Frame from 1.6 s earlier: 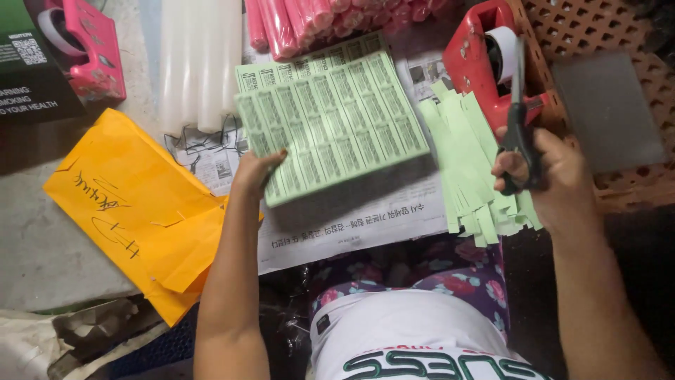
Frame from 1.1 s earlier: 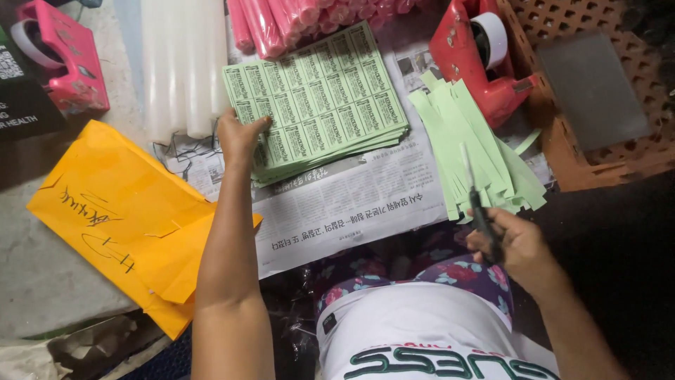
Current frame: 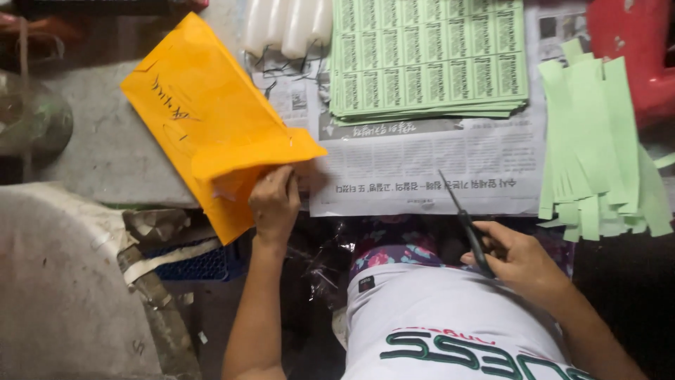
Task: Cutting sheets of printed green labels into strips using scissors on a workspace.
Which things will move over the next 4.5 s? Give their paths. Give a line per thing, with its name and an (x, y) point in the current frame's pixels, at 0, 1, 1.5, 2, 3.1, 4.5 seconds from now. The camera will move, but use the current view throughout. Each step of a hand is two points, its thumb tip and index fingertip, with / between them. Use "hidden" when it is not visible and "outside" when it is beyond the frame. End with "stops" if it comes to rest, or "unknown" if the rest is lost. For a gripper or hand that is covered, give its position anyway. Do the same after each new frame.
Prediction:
black-handled scissors: (467, 224) (462, 214) (464, 216) (460, 216) (462, 195) (534, 157)
green label sheet: hidden (280, 147) (278, 146) (277, 145) (314, 185) (426, 181)
left hand: (291, 175)/(292, 170) (281, 157)/(271, 144) (274, 156)/(271, 144) (272, 154)/(272, 144) (367, 161)/(363, 164) (341, 221)/(336, 219)
right hand: (466, 262)/(464, 229) (461, 253)/(458, 219) (462, 255)/(460, 221) (459, 254)/(457, 224) (451, 230)/(455, 200) (519, 192)/(537, 160)

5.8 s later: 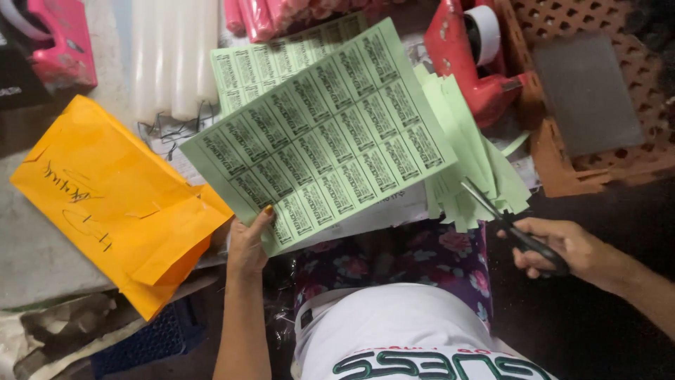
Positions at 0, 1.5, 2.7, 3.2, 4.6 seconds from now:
black-handled scissors: (510, 229) (475, 194) (476, 191) (477, 187) (477, 163)
green label sheet: (322, 137) (330, 136) (343, 149) (349, 151) (363, 167)
left hand: (270, 211)/(244, 213) (278, 210)/(256, 202) (285, 214)/(279, 195) (289, 215)/(289, 210) (300, 217)/(297, 202)
right hand: (519, 258)/(501, 239) (486, 221)/(465, 202) (479, 213)/(466, 204) (476, 214)/(473, 211) (475, 184)/(472, 187)

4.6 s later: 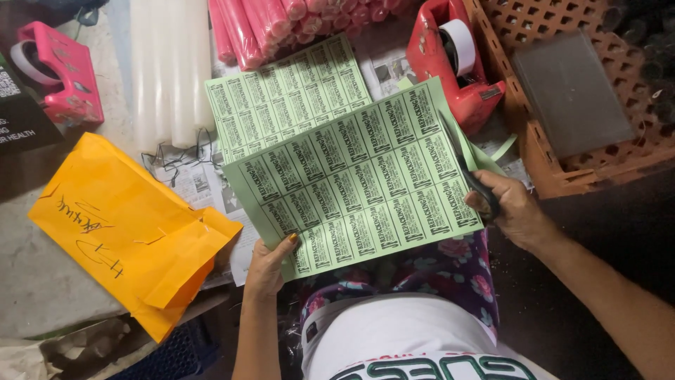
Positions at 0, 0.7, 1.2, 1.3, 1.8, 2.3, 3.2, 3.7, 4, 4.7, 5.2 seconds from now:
black-handled scissors: (466, 171) (458, 156) (456, 143) (454, 141) (397, 106) (345, 83) (365, 145) (426, 182) (458, 208) (474, 216) (460, 202)
green label sheet: (355, 182) (358, 187) (360, 188) (361, 187) (356, 216) (289, 174) (308, 188) (283, 199) (290, 192) (306, 165) (310, 164)
left hand: (298, 234)/(294, 220) (298, 237)/(297, 228) (295, 240)/(295, 231) (299, 236)/(299, 228) (288, 240)/(289, 241) (104, 248)/(188, 191) (305, 240)/(305, 240) (259, 255)/(256, 260) (250, 253)/(248, 246) (253, 225)/(255, 227) (257, 223)/(258, 231)
right hand: (465, 192)/(463, 194) (457, 178)/(456, 177) (460, 158)/(458, 162) (443, 155)/(442, 157) (396, 154)/(399, 100) (344, 133)/(340, 98) (343, 167)/(362, 152) (429, 212)/(424, 192) (470, 242)/(456, 222) (495, 242)/(468, 224) (475, 230)/(451, 208)

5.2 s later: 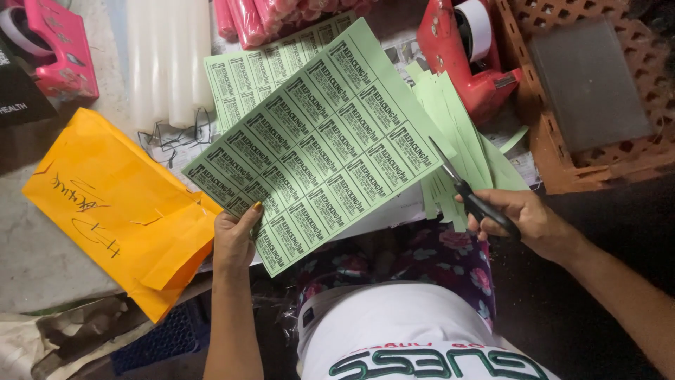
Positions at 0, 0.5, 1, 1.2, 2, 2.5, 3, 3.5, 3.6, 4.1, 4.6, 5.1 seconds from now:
black-handled scissors: (467, 193) (467, 192) (465, 192) (464, 192) (462, 190) (464, 183) (465, 181) (468, 175) (468, 175) (466, 172) (467, 161) (468, 152)
green label sheet: (313, 148) (313, 148) (315, 148) (315, 149) (327, 162) (338, 172) (341, 171) (355, 182) (355, 182) (355, 184) (361, 186) (367, 190)
left hand: (258, 207)/(259, 215) (259, 208)/(260, 211) (260, 208)/(262, 211) (260, 210)/(262, 211) (267, 215)/(268, 219) (274, 220)/(276, 221) (278, 220)/(279, 223) (286, 225)/(288, 220) (285, 224)/(289, 218) (286, 224)/(290, 220) (292, 224)/(295, 227) (295, 226)/(296, 231)
right hand: (482, 222)/(457, 199) (482, 220)/(457, 197) (480, 222)/(457, 197) (474, 226)/(456, 202) (471, 227)/(457, 201) (477, 215)/(459, 213) (472, 214)/(458, 205) (483, 203)/(462, 202) (486, 203)/(460, 196) (483, 199)/(461, 199) (477, 186)/(477, 196) (482, 175)/(470, 181)

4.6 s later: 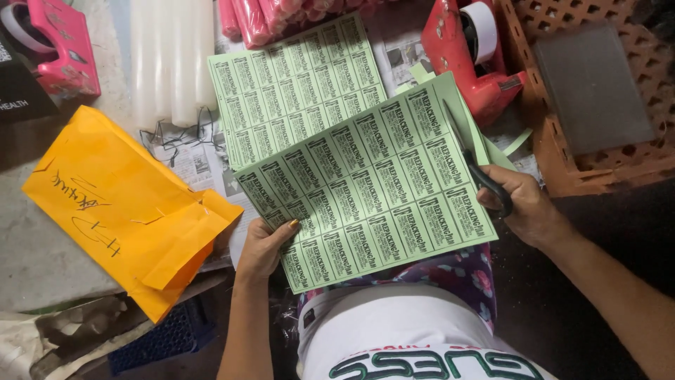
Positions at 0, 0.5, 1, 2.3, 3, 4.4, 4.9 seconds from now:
black-handled scissors: (471, 164) (472, 155) (467, 144) (505, 146) (457, 200) (385, 223) (388, 223)
green label sheet: (365, 188) (370, 191) (370, 186) (306, 91) (305, 92) (304, 105) (304, 105)
left hand: (295, 225)/(298, 228) (298, 227)/(299, 232) (300, 220)/(291, 235) (255, 116)/(239, 121) (244, 102)/(219, 95) (178, 195)/(184, 175) (198, 220)/(187, 213)
right hand: (482, 189)/(481, 199) (487, 178)/(474, 184) (477, 168)/(472, 176) (492, 203)/(485, 164) (448, 239)/(444, 217) (393, 259)/(384, 232) (393, 259)/(389, 232)

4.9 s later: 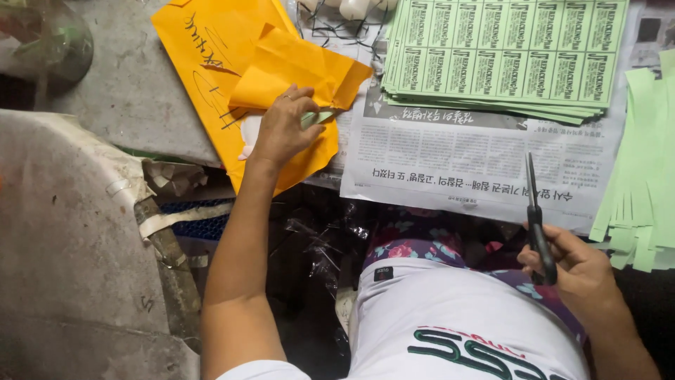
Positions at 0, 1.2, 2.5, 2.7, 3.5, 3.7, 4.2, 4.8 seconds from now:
black-handled scissors: (536, 218) (528, 219) (523, 218) (523, 219) (541, 173) (565, 163) (579, 162) (585, 167)
green label sheet: (317, 117) (321, 114) (325, 111) (325, 111) (392, 170) (438, 173) (468, 170) (462, 176)
left hand: (322, 129)/(316, 117) (307, 119)/(309, 118) (320, 117)/(311, 115) (319, 119)/(309, 116) (468, 119)/(466, 125) (529, 108)/(526, 119) (379, 178)/(373, 194) (375, 206)/(376, 200)
right hand: (527, 258)/(527, 228) (519, 255)/(517, 226) (516, 256)/(516, 225) (514, 257)/(516, 225) (510, 211)/(534, 177) (532, 197)/(567, 168) (553, 196)/(576, 169) (558, 203)/(581, 174)

